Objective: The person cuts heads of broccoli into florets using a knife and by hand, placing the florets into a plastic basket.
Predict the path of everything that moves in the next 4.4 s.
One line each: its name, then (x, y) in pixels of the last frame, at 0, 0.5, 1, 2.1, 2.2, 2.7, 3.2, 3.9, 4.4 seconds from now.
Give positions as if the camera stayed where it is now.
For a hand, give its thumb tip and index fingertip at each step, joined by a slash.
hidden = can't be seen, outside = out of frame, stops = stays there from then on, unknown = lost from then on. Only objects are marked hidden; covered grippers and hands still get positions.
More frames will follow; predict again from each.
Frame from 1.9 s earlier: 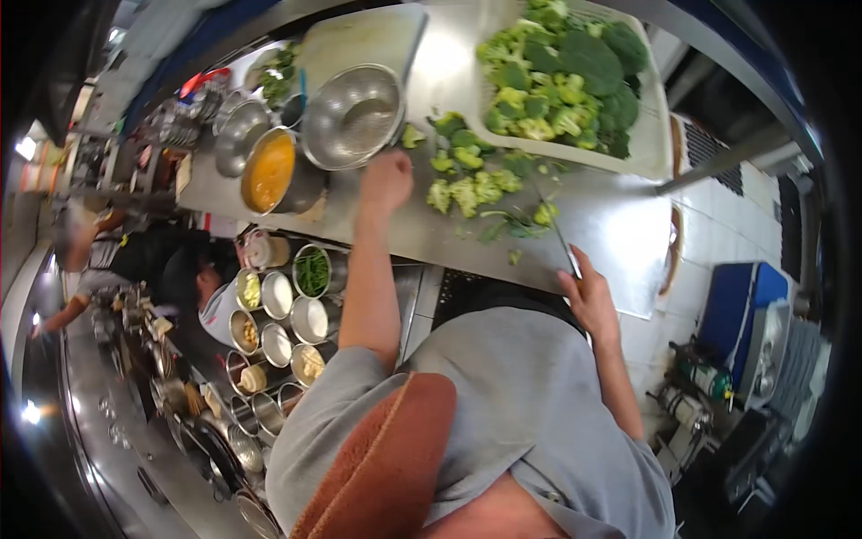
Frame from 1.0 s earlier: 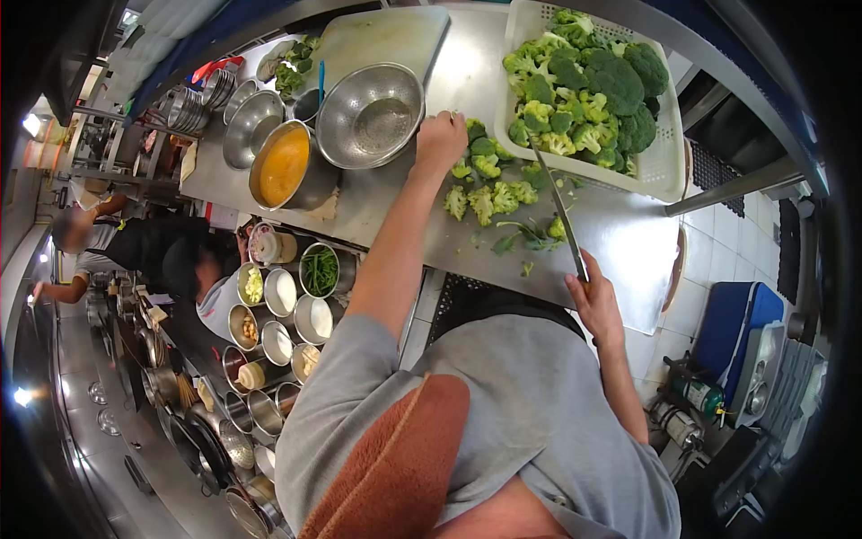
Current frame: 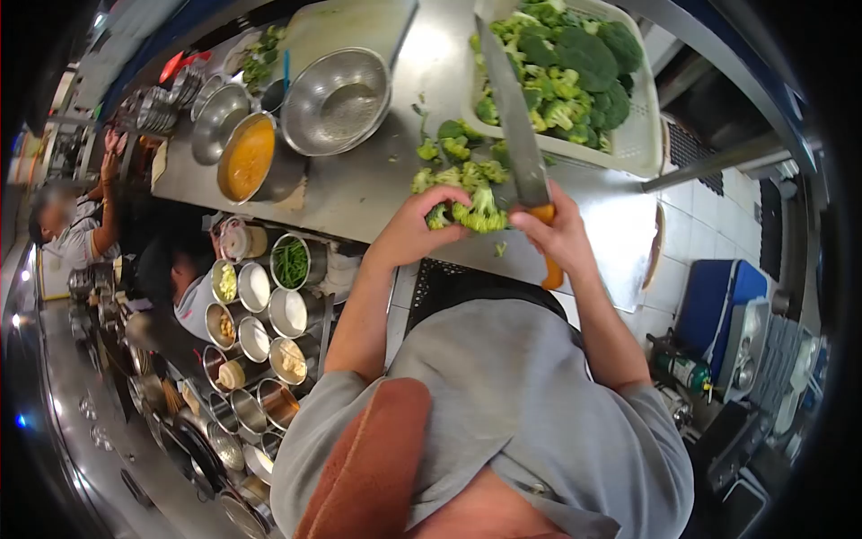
large knife with orange handle: (523, 148) (632, 195) (639, 204) (519, 152) (518, 154) (531, 152) (462, 179) (530, 153) (539, 164)
broad broccoli floret: (481, 213) (574, 242) (579, 235) (497, 220) (500, 219) (468, 200) (460, 202) (429, 222) (414, 179)
small broccoli floret: (438, 216) (538, 160) (612, 140) stops
left hand: (462, 232)/(466, 204) (571, 196)/(573, 156) (573, 259)/(576, 220) (504, 240)/(487, 214) (507, 241)/(491, 215) (481, 206)/(475, 195) (476, 209)/(469, 194) (421, 203)/(434, 198) (416, 186)/(415, 173)
right hand: (509, 219)/(518, 189) (599, 234)/(615, 211) (607, 228)/(623, 212) (515, 215)/(520, 192) (517, 220)/(522, 196) (527, 209)/(534, 192) (501, 225)/(493, 190) (544, 188)/(546, 163) (542, 206)/(549, 180)

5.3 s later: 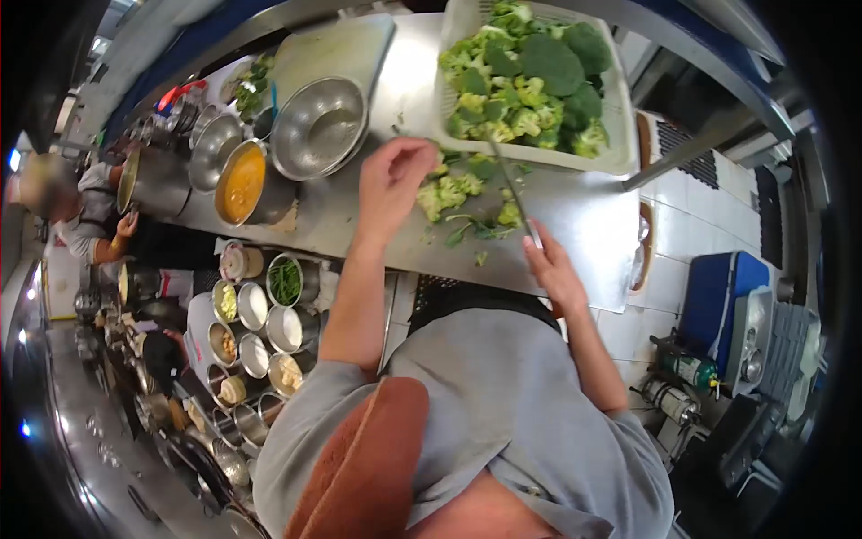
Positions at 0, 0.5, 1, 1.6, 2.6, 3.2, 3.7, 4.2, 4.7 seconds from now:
large knife with orange handle: (520, 209) (493, 188) (486, 198) (500, 227) (515, 218) (524, 222) (529, 233) (537, 215) (525, 217)
pale green broccoli floret: hidden (406, 196) (357, 211) (360, 182) hidden hidden hidden hidden hidden
pale green broccoli florets: (440, 195) (440, 195) (440, 195) (440, 195) (456, 191) (418, 175) hidden hidden hidden
broccoli floret with stalk: hidden hidden hidden hidden (432, 164) hidden hidden (428, 162) (414, 185)
left hand: (437, 162)/(433, 150) (419, 210)/(409, 187) (344, 208)/(361, 191) (336, 190)/(342, 149) (452, 203)/(445, 183) (426, 185)/(415, 169) (478, 116)/(469, 88) (440, 172)/(414, 152) (416, 193)/(404, 173)
right hand: (523, 243)/(528, 223) (503, 224)/(501, 214) (493, 231)/(496, 213) (502, 258)/(508, 232) (521, 251)/(527, 229) (532, 255)/(539, 239) (536, 266)/(536, 243) (545, 257)/(546, 236) (531, 261)/(534, 246)

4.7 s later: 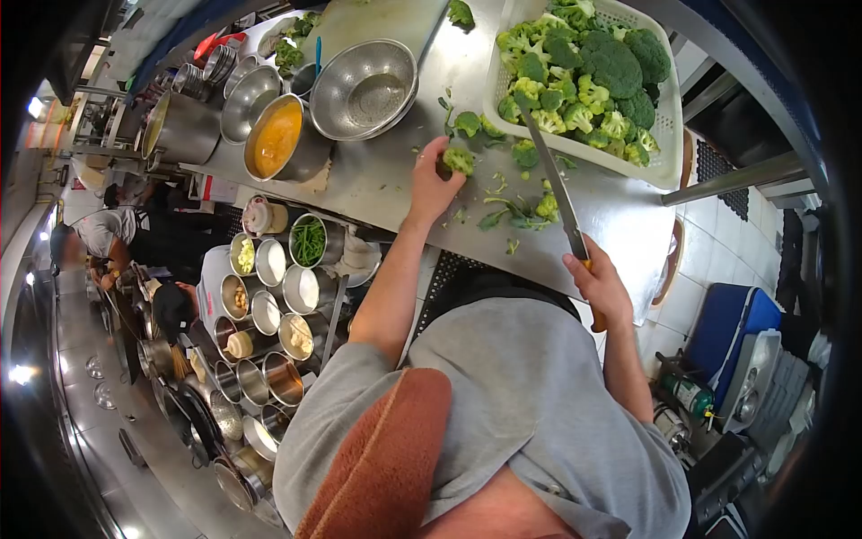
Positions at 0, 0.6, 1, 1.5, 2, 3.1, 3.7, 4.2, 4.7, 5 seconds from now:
large knife with orange handle: (566, 213) (555, 221) (553, 215) (551, 159) (552, 158) (502, 167) (536, 159) (556, 168) (556, 159) (495, 157)
broccoli floret with stalk: (457, 162) (454, 212) (462, 185) (495, 206) (509, 228) (501, 213) (558, 231) hidden hidden hidden
round green broccoli floret: (467, 124) (467, 124) (467, 124) (467, 124) (467, 124) (467, 124) (467, 124) (462, 121) (457, 119) (473, 168)
left hand: (457, 170)/(448, 148) (459, 190)/(439, 155) (474, 184)/(451, 154) (487, 212)/(492, 192) (509, 234)/(522, 219) (501, 208)/(508, 189) (554, 238)/(568, 220) (528, 134)/(537, 118) (466, 133)/(459, 107) (486, 175)/(475, 163)
right hand: (565, 259)/(569, 244) (553, 265)/(559, 245) (549, 264)/(560, 239) (536, 219)/(543, 196) (536, 219)/(545, 182) (538, 220)/(527, 184) (559, 196)/(545, 184) (574, 203)/(562, 190) (574, 190)/(562, 180) (521, 198)/(517, 168)

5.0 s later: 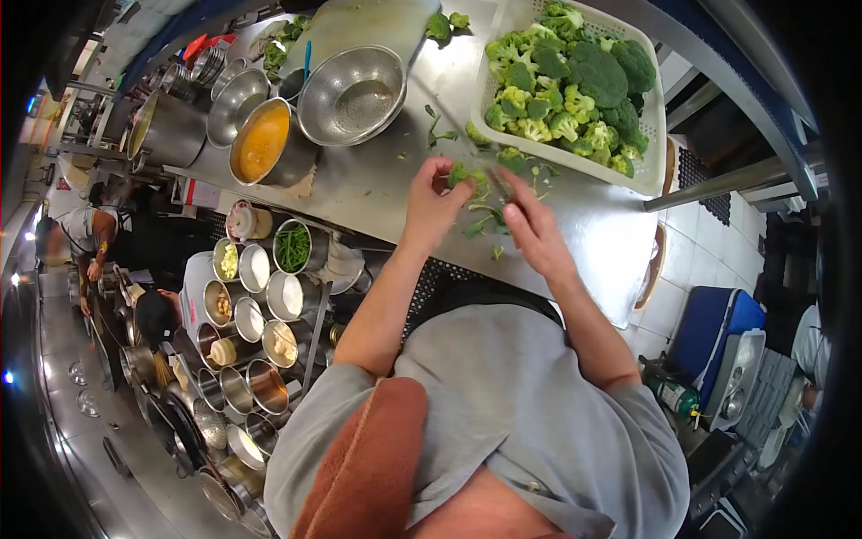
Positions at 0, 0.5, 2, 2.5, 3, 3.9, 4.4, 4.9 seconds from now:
large knife with orange handle: (482, 164) (492, 146) (552, 164) (499, 142) (577, 174) (551, 183) (539, 176) (482, 174)
round green broccoli floret: (459, 175) (475, 211) (419, 161) (439, 214) (479, 114) hidden hidden hidden
dark green broccoli floret: (512, 159) (512, 159) (512, 159) (512, 159) (512, 159) (512, 159) (482, 205) (473, 213)
left hand: (473, 182)/(462, 170) (488, 220)/(478, 197) (426, 146)/(429, 140) (453, 204)/(460, 200) (500, 112)/(501, 96) (491, 173)/(490, 160) (474, 222)/(473, 194) (462, 232)/(457, 199)
right hand: (508, 204)/(504, 175) (503, 198)/(505, 171) (542, 207)/(553, 179) (487, 194)/(497, 160) (556, 220)/(566, 193) (548, 226)/(551, 198) (532, 221)/(533, 208) (512, 231)/(501, 208)

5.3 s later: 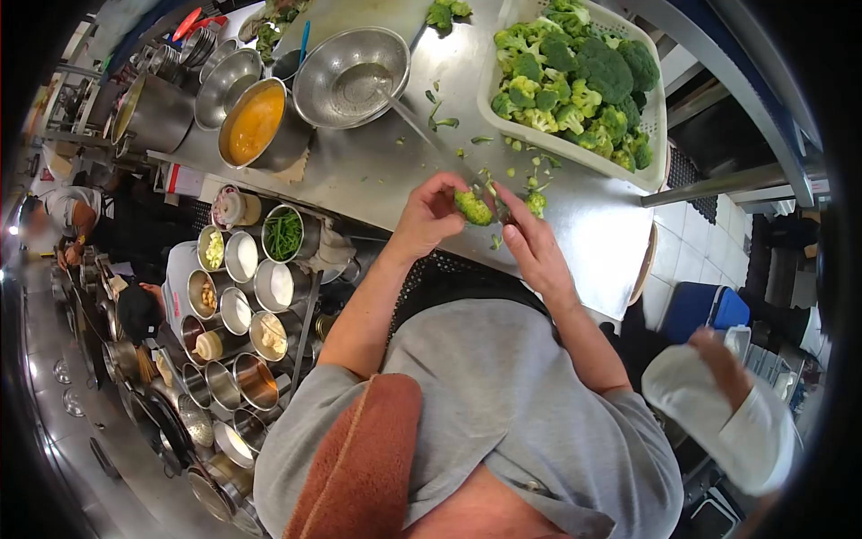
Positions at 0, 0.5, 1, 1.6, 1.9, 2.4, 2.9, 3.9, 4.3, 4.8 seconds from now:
large knife with orange handle: (461, 167) (559, 151) (561, 162) (474, 152) (510, 136) (507, 147) (524, 136) (511, 139) (506, 160) (509, 179)
leafy broccoli floret: (535, 203) (535, 203) (506, 172) (459, 180) (481, 194) (460, 202) (473, 198) (473, 212) (656, 128) hidden
left hand: (461, 220)/(465, 193) (491, 205)/(499, 194) (522, 187)/(519, 167) (482, 179)/(468, 168) (486, 200)/(482, 178) (469, 203)/(472, 189) (485, 208)/(480, 188) (481, 212)/(481, 202) (650, 143)/(661, 132) (608, 103)/(630, 69)
right hand: (503, 225)/(498, 188) (575, 177)/(561, 163) (574, 201)/(559, 184) (500, 202)/(499, 164) (512, 173)/(513, 153) (482, 205)/(500, 161) (504, 200)/(517, 152) (505, 186)/(513, 154) (506, 199)/(502, 163) (532, 216)/(533, 173)

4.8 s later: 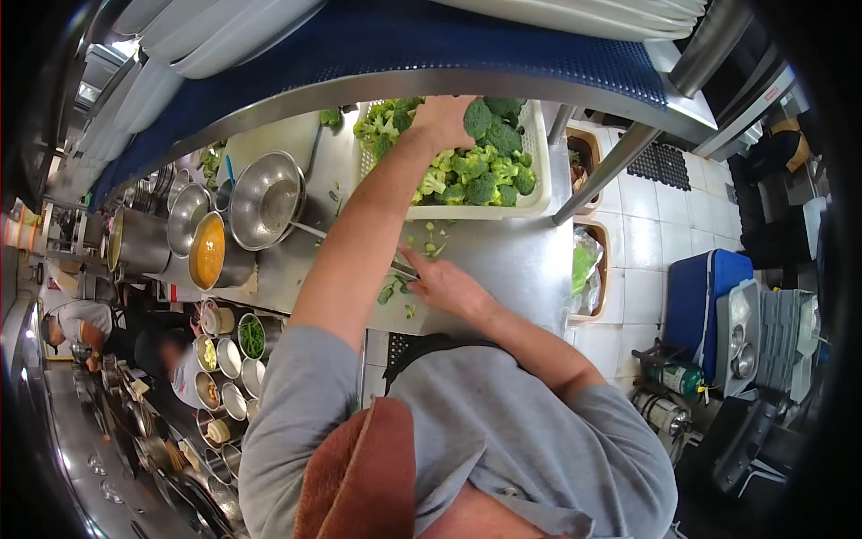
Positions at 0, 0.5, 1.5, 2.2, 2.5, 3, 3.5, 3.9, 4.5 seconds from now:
large knife with orange handle: (384, 261) (379, 299) (370, 264) (321, 261) (339, 254) (341, 260) (356, 250) (357, 243) (339, 262)
large head of broccoli: (466, 117) (346, 141) (336, 271) (346, 280) (349, 278) (351, 269) (357, 267) (357, 266) (347, 270)
left hand: (466, 147)/(480, 99) (294, 137)/(332, 109) (332, 283)/(290, 254) (356, 296)/(322, 270) (353, 297)/(321, 269) (356, 295)/(323, 263) (363, 288)/(329, 256) (361, 290)/(331, 250) (357, 291)/(318, 257)
right hand: (415, 286)/(406, 247) (385, 315)/(375, 297) (387, 296)/(394, 294) (344, 289)/(346, 281) (356, 278)/(358, 268) (366, 285)/(368, 277) (370, 270)/(375, 259) (375, 270)/(380, 262) (362, 281)/(365, 276)

